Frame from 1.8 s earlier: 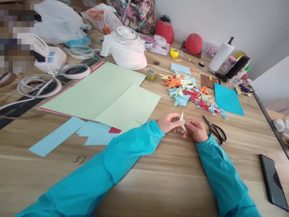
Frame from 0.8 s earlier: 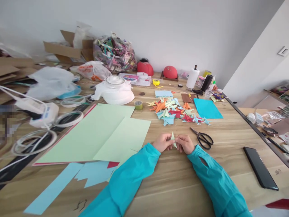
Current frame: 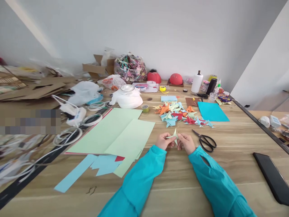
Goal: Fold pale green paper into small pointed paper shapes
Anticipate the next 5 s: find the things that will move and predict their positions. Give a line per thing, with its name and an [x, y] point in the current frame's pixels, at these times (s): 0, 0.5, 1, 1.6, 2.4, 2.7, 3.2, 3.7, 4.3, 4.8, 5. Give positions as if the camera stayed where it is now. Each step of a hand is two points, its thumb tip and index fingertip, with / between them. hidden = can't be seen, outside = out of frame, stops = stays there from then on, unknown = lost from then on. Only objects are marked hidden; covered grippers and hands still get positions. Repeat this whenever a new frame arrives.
pale green folded paper star: [174, 136] [177, 134] [176, 136] [177, 135] [178, 134] [178, 133] [178, 134] [179, 131] [176, 131] stops
left hand: [177, 137]/[171, 141] [175, 133]/[173, 134] [177, 135]/[174, 138] [176, 134]/[175, 136] [176, 133]/[173, 136] [174, 131]/[174, 135] [169, 127]/[170, 132] [180, 139]/[182, 133] [179, 138]/[177, 131] [175, 134]/[176, 132] [176, 136]/[177, 134]
right hand: [177, 135]/[178, 141] [179, 133]/[180, 138] [177, 134]/[178, 139] [178, 135]/[179, 138] [179, 134]/[182, 138] [180, 134]/[182, 138] [179, 134]/[182, 138] [180, 133]/[180, 136] [184, 133]/[176, 134] [179, 133]/[181, 130] [177, 136]/[179, 135]

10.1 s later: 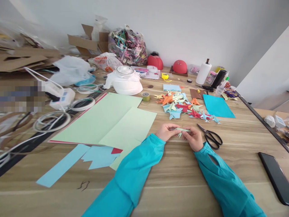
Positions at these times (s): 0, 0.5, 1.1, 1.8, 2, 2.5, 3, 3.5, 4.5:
pale green folded paper star: [182, 131] [182, 132] [181, 130] [181, 131] [181, 132] [181, 132] [180, 133] [179, 131] [178, 136]

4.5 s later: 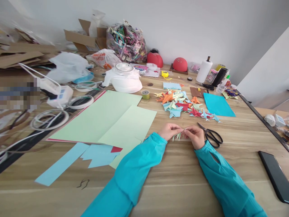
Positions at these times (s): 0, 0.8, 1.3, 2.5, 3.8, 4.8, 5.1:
pale green folded paper star: [178, 135] [178, 135] [180, 129] [178, 129] stops
right hand: [184, 130]/[184, 131] [185, 129]/[183, 134] [183, 130]/[183, 125] [182, 130]/[179, 130] stops

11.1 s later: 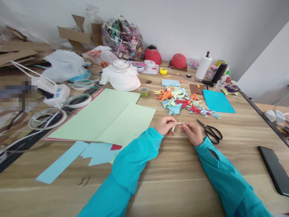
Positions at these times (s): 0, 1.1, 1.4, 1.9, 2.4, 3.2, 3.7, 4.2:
left hand: [178, 123]/[177, 124] [183, 127]/[181, 129] [183, 127]/[180, 129] [183, 124]/[181, 125] [184, 126]/[182, 127] [181, 126]/[181, 127] [181, 125]/[181, 125] [181, 126]/[181, 124]

